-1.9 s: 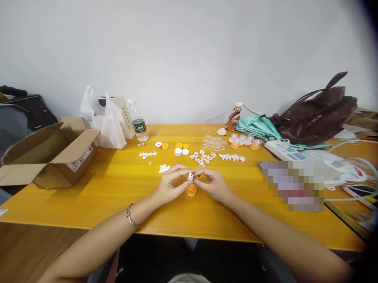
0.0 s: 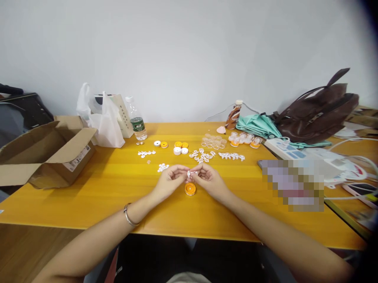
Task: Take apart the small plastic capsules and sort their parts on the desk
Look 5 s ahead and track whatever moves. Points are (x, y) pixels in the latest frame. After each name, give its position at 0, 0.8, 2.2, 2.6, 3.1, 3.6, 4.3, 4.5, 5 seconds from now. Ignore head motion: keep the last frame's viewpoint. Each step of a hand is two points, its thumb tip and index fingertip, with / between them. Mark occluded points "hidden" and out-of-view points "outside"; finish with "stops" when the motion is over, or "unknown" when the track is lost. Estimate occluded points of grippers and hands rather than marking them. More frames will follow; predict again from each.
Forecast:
small white plastic mechanism: (190, 174) (201, 163) (195, 165) (245, 152) (244, 158) (249, 160) stops
orange plastic disc: (190, 189) (190, 189) (190, 189) (190, 189) (190, 188) (189, 184) (186, 176) (182, 157) (185, 143)
round white plastic base: (190, 193) (190, 193) (190, 193) (190, 193) hidden hidden (190, 185) stops
left hand: (190, 175)/(190, 172) (187, 175)/(189, 168) (189, 178)/(188, 174) (191, 182)/(191, 180) (195, 199)/(192, 182) (192, 192)/(190, 182) (190, 183)/(187, 176) (183, 160)/(183, 152) (186, 146)/(186, 143)
right hand: (191, 175)/(192, 173) (198, 164)/(201, 165) (196, 162)/(197, 163) (246, 151)/(247, 150) (242, 156)/(245, 156) (195, 194)/(193, 179) (190, 190)/(193, 184) stops

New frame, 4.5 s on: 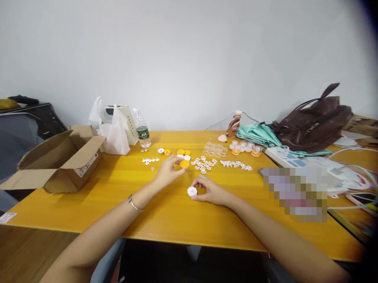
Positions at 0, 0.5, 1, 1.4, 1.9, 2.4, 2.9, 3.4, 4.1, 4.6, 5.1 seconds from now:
orange plastic disc: (184, 164) (187, 150) stops
left hand: (185, 167)/(185, 160) (188, 153)/(188, 151) (191, 153)/(189, 148) (190, 193)/(192, 188) (191, 190)/(193, 190) (191, 188)/(192, 189) (180, 176)/(181, 177) (165, 171)/(165, 174) (193, 194)/(196, 194) (193, 192)/(194, 194) (196, 195)/(195, 192)

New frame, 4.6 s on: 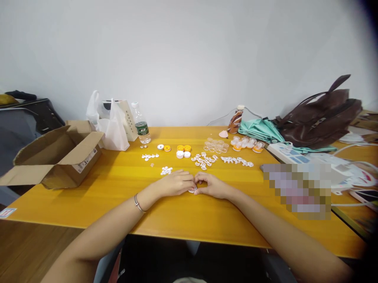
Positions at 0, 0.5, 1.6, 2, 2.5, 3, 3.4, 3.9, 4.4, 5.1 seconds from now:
left hand: (193, 189)/(194, 190) (196, 192)/(195, 189) (179, 174)/(178, 173) (190, 187)/(190, 186) (189, 186)/(188, 186) (190, 187)/(188, 187) (190, 187)/(188, 187) (191, 186)/(191, 185) (187, 177)/(186, 177) (150, 165)/(148, 167)

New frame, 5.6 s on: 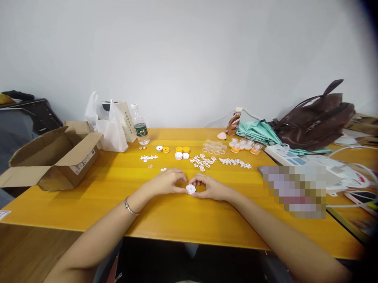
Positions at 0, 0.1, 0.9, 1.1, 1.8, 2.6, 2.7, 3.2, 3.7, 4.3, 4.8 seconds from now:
round white plastic base: (191, 189) (191, 189) (192, 188) (175, 160) (168, 154) stops
small white gear: hidden hidden hidden (192, 190) (192, 190) (194, 194) (193, 194) (183, 180) (174, 168) (151, 158) hidden
orange and white capsule base: (235, 150) (235, 150) (235, 150) (235, 150) (235, 150) (235, 150) (235, 150) (235, 148) (235, 146) (194, 188) (189, 192)
clear plastic dome: (236, 146) (236, 146) (236, 146) (236, 146) (236, 146) (236, 146) (236, 146) (235, 144) (235, 142) (197, 183) (191, 188)
small white plastic mechanism: hidden hidden hidden hidden hidden hidden hidden hidden (234, 143) (196, 184) (190, 188)
left hand: (188, 191)/(187, 184) (190, 195)/(188, 185) (191, 193)/(190, 186) (175, 163)/(173, 161) (170, 155)/(164, 154) (195, 197)/(197, 194) (194, 196)/(196, 195) (193, 195)/(195, 196) (173, 168)/(177, 168) (149, 159)/(150, 158) (189, 207)/(189, 188)
right hand: (193, 195)/(190, 187) (194, 195)/(190, 186) (195, 197)/(193, 182) (195, 196)/(194, 180) (196, 198)/(196, 183) (209, 166)/(210, 167) (227, 151)/(226, 153) (232, 146)/(244, 143) (230, 147)/(239, 140) (194, 189)/(196, 185) (188, 197)/(194, 190)

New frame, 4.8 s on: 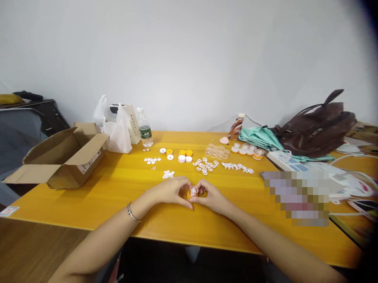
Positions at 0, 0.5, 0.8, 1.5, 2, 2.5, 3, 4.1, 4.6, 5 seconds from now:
clear plastic dome: (194, 191) (197, 191) (196, 192) (196, 192) (196, 192) (196, 192) (195, 195) (218, 167) (229, 154) (226, 153)
right hand: (191, 200)/(196, 193) (189, 196)/(195, 191) (191, 196)/(193, 193) (191, 199)/(193, 184) (193, 197)/(192, 187) (193, 197)/(194, 189) (191, 203)/(194, 190) (215, 171)/(220, 160) (229, 159)/(231, 154) (224, 158)/(229, 149)

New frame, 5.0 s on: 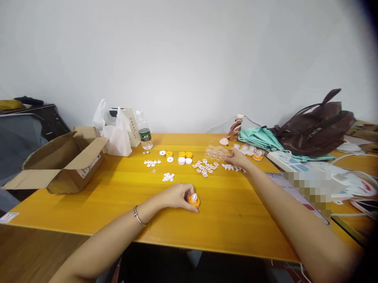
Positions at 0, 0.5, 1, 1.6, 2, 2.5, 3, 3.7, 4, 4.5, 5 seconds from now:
small white plastic mechanism: (194, 197) (194, 197) (194, 197) (195, 196) (188, 181) (190, 183) (193, 184) (195, 175) (196, 180) stops
left hand: (198, 214)/(192, 199) (198, 214)/(192, 199) (197, 218)/(191, 198) (197, 204)/(198, 200) (190, 185)/(193, 183) (191, 187)/(187, 178) (195, 191)/(194, 180) (193, 181)/(198, 172) (191, 182)/(197, 175) stops
right hand: (224, 160)/(228, 150) (204, 186)/(203, 179) (195, 210)/(196, 197) (194, 207)/(197, 201) (194, 206)/(194, 199) (196, 207)/(194, 190) (197, 188)/(196, 193) (200, 175)/(196, 172) (196, 180)/(192, 177) (196, 180)/(194, 179) (200, 177)/(199, 174)

